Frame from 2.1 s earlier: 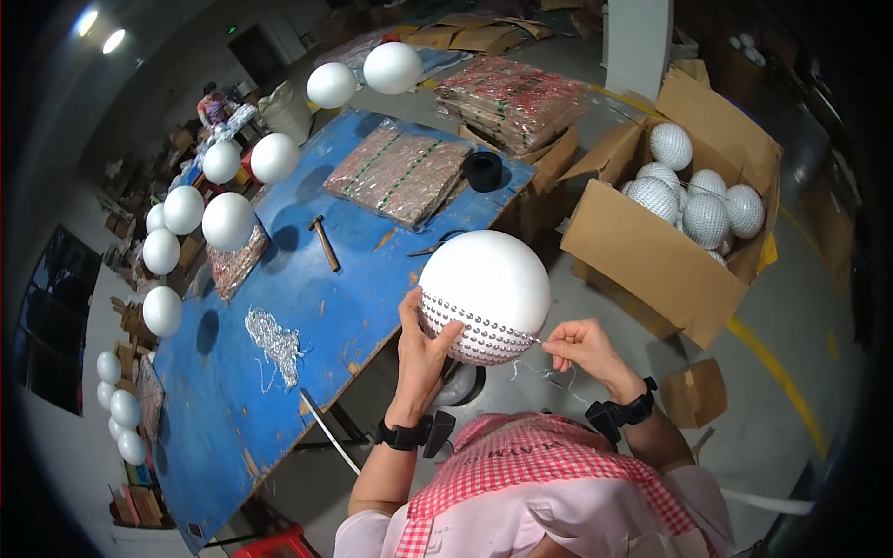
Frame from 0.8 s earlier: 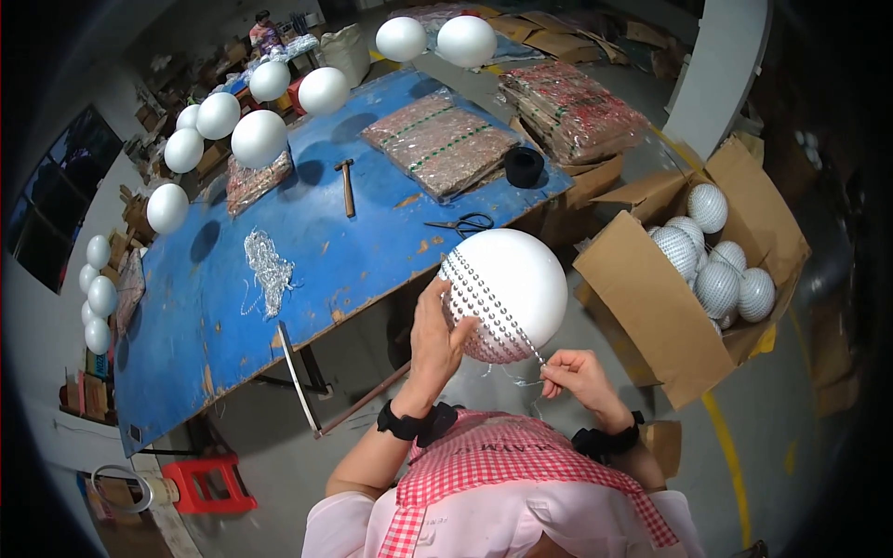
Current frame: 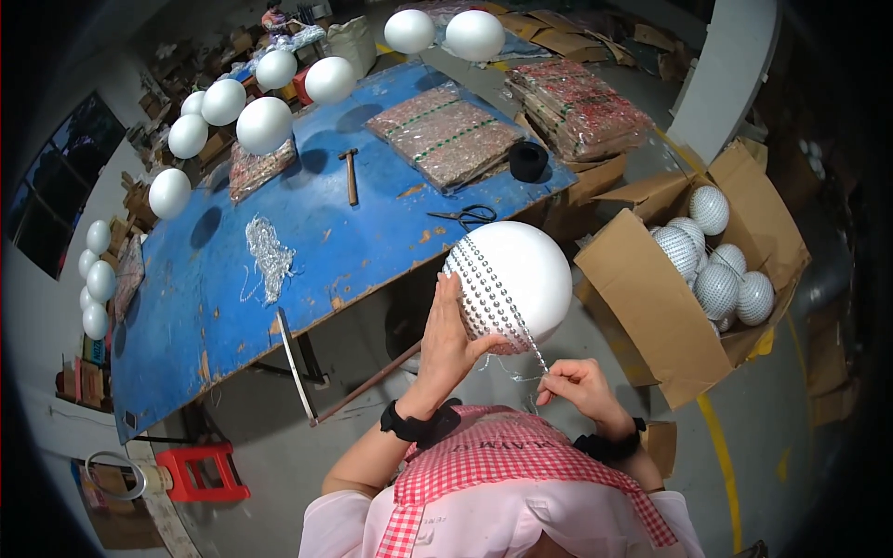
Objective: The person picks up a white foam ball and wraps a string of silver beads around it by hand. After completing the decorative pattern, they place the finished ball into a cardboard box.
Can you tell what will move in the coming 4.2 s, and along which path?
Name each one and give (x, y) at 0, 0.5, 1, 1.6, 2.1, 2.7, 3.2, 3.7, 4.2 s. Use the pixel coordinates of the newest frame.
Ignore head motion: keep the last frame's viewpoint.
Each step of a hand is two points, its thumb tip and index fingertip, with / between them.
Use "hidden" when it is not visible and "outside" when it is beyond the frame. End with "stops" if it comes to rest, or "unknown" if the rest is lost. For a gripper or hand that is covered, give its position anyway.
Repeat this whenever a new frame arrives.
left hand: (503, 342)/(454, 278) (486, 334)/(454, 291) (491, 335)/(444, 278) (482, 335)/(461, 289) (501, 353)/(457, 289) unknown
right hand: (545, 378)/(541, 389) (544, 373)/(539, 384) (551, 363)/(547, 368) (537, 383)/(536, 385) (543, 387)/(540, 382) (568, 390)/(557, 385) (555, 378)/(544, 383) (543, 382)/(543, 377) (533, 374)/(533, 369)

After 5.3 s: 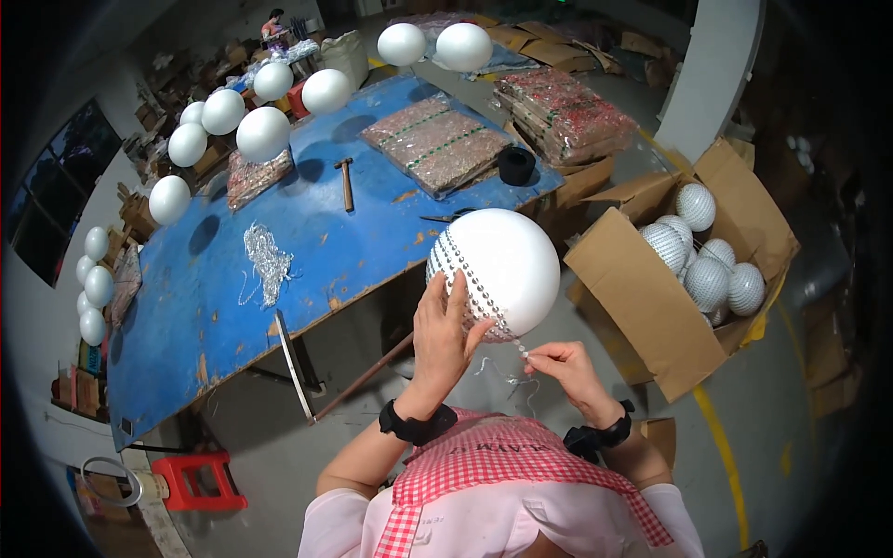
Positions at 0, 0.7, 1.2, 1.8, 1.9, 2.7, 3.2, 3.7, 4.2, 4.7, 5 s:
white foam ball with silver bead rows: (493, 275) (483, 271) (476, 268) (485, 269) (485, 269) (483, 264) (479, 260) (482, 262) (484, 262) stops
string of silver beads: (519, 345) (522, 340) (521, 330) (522, 327) (522, 330) (524, 321) (528, 314) (531, 311) stops
right hand: (533, 359)/(525, 362) (534, 361)/(527, 360) (534, 350)/(533, 348) (535, 342)/(532, 340) (535, 343)/(533, 342) (538, 338)/(537, 337) (547, 334)/(547, 336) (549, 327)/(547, 327) (548, 329)/(549, 329) (548, 333)/(548, 337) (550, 332)/(548, 338)

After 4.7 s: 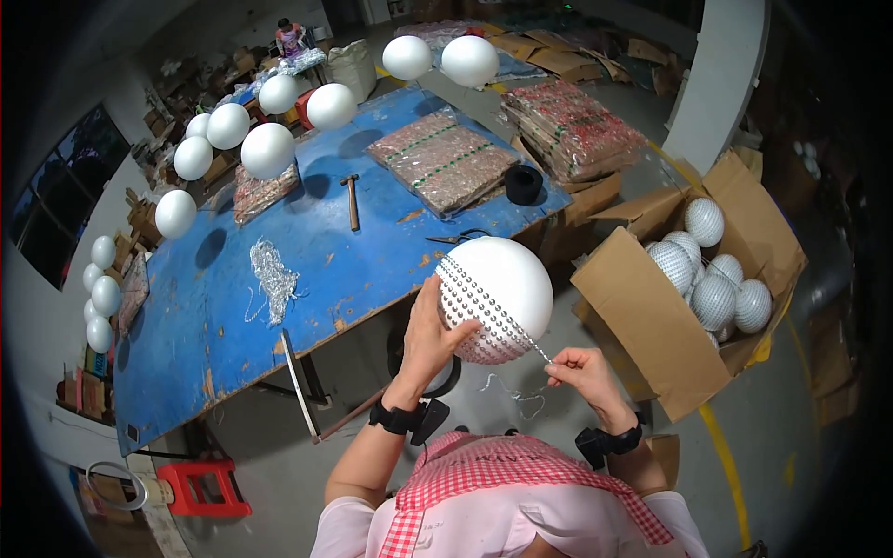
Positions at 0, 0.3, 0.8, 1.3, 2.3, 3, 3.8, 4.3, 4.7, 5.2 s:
white foam ball with silver bead rows: (493, 300) (492, 300) (498, 305) (504, 309) (506, 311) (505, 315) stops
string of silver beads: (537, 349) (539, 350) (538, 358) (538, 362) (534, 368) (533, 375) (529, 368) stops
left hand: (473, 319)/(434, 279) (475, 316)/(438, 281) (490, 333)/(443, 284) (495, 339)/(450, 286) (495, 348)/(458, 289) (486, 343)/(455, 292) (495, 348)/(448, 293) (479, 335)/(448, 296) (496, 351)/(455, 302) (491, 343)/(451, 300)
right hand: (549, 370)/(549, 373) (551, 368)/(549, 373) (549, 375)/(546, 383) (546, 376)/(543, 385) (539, 385)/(538, 390) (541, 392)/(540, 397) (537, 383)/(534, 385) (531, 389)/(528, 395) (535, 378)/(528, 381) (532, 384)/(535, 379)

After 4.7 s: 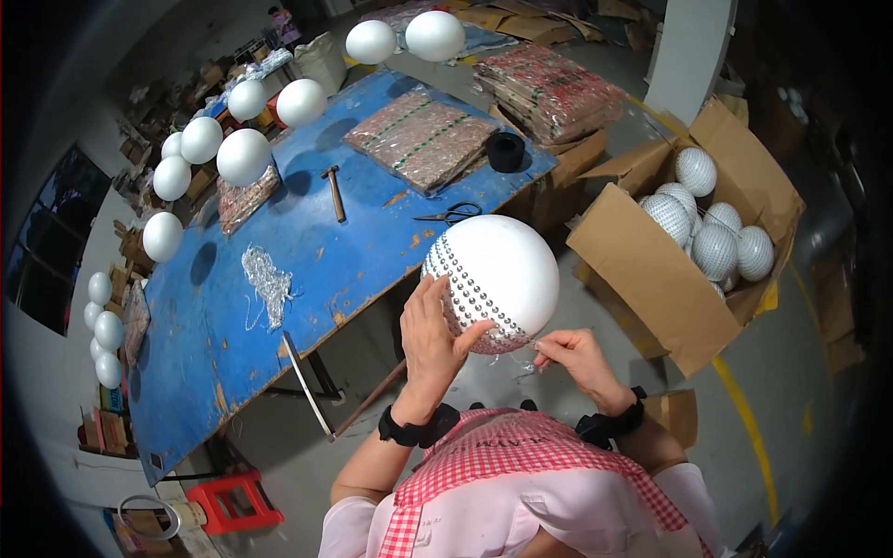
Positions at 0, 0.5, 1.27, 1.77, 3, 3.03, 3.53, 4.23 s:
left hand: (493, 326)/(444, 281) (487, 319)/(439, 279) (484, 314)/(444, 272) (476, 305)/(437, 266) (476, 319)/(429, 265) (474, 318)/(428, 265) (472, 324)/(422, 265) (463, 311)/(414, 266)
right hand: (539, 349)/(532, 353) (537, 355)/(539, 349) (531, 359)/(523, 368) (543, 357)/(538, 344) (545, 350)/(544, 353) (546, 350)/(545, 353) (558, 365)/(545, 365) (550, 357)/(550, 356)

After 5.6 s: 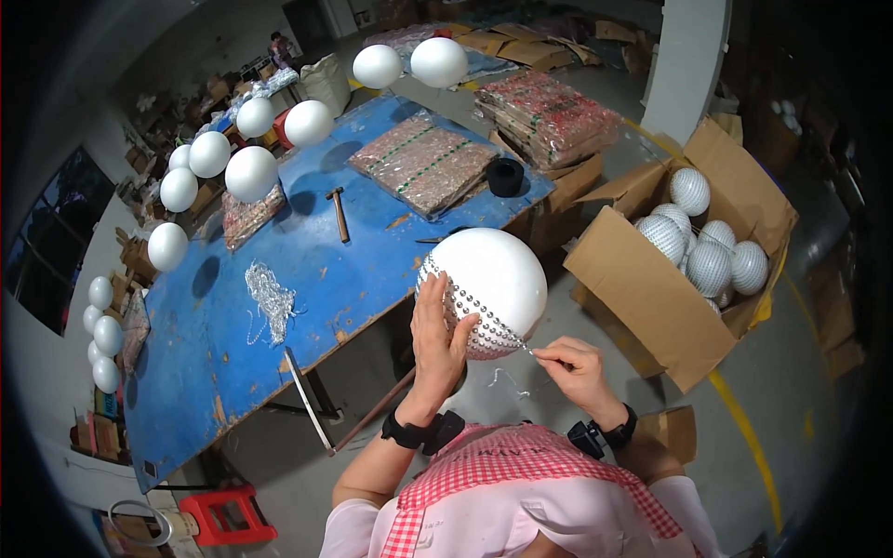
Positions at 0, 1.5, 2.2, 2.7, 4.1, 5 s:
string of silver beads: (522, 346) (533, 317) (531, 330) (527, 330) (531, 329) (536, 326)
left hand: (474, 319)/(443, 277) (468, 291)/(429, 249) (458, 286)/(422, 256) (474, 298)/(434, 263) (470, 285)/(439, 252) (487, 292)/(456, 259)
right hand: (544, 362)/(539, 356) (559, 331)/(549, 341) (543, 344)/(542, 346) (541, 342)/(537, 342) (537, 339)/(541, 338) (548, 341)/(550, 333)

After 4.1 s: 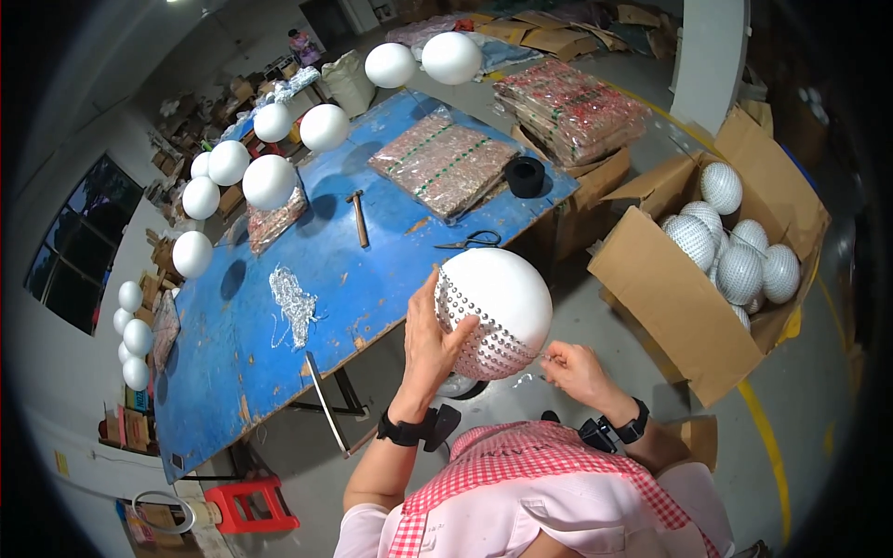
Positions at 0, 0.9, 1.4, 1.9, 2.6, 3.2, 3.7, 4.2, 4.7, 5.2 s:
string of silver beads: (536, 354) (534, 358) (524, 341) (515, 338) (540, 342) (521, 342) (522, 349) (533, 359) (534, 355) (519, 348)
left hand: (467, 313)/(436, 277) (486, 320)/(454, 284) (492, 327)/(459, 289) (485, 319)/(460, 289) (498, 328)/(466, 286) (498, 325)/(464, 284) (502, 329)/(468, 286) (508, 334)/(476, 292) (512, 337)/(481, 296) (517, 339)/(483, 296)
right hand: (541, 365)/(547, 363) (547, 374)/(549, 366) (534, 355)/(531, 343) (537, 358)/(522, 341) (547, 358)/(546, 348) (539, 364)/(529, 352) (546, 369)/(532, 353) (553, 381)/(553, 371) (541, 364)/(537, 350) (546, 368)/(530, 353)

